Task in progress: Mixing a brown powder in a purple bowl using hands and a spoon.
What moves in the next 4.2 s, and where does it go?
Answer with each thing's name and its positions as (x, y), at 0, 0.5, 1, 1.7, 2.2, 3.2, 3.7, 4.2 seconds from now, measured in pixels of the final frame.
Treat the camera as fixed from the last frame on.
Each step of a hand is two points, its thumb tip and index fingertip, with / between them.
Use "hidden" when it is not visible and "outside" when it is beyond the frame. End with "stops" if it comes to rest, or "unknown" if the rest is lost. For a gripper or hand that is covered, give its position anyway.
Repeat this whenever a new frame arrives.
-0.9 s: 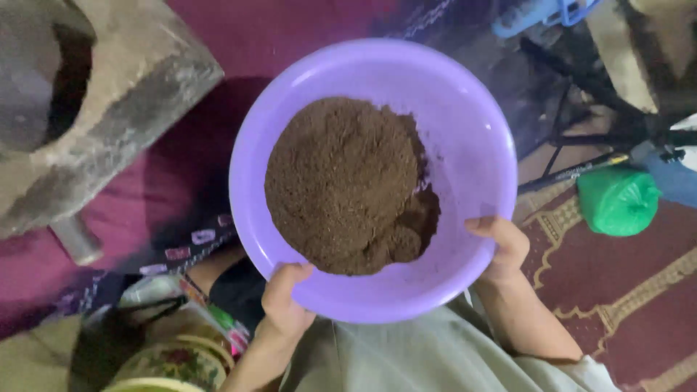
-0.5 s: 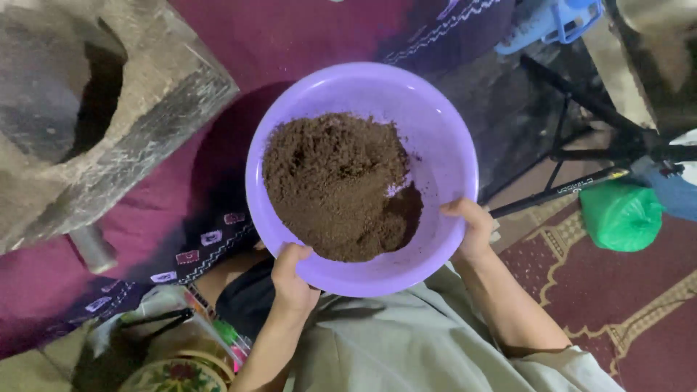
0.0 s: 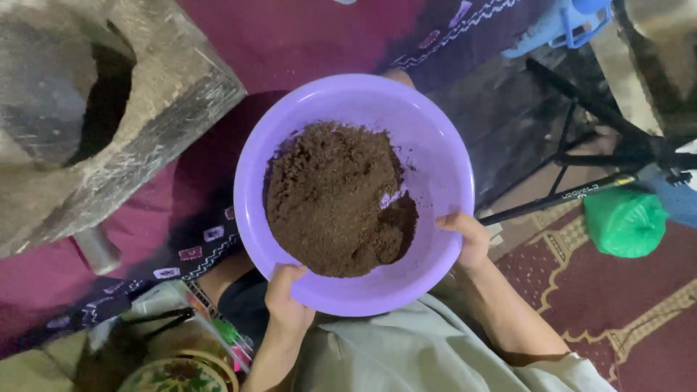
purple plastic bowl of brown powder: (354, 194) (342, 196) (337, 195) (342, 205) (337, 199) (248, 212) (75, 278) (61, 210)
left hand: (298, 269)/(296, 282) (302, 287)/(297, 284) (299, 290)/(294, 288) (301, 296)/(297, 293) (289, 298)/(292, 311) (284, 328)/(314, 280) outside (168, 348)/(143, 349)
right hand: (443, 223)/(445, 226) (439, 231)/(437, 224) (435, 231)/(433, 221) (441, 228)/(436, 226) (442, 234)/(438, 227) (372, 242)/(346, 203) (287, 51)/outside outside

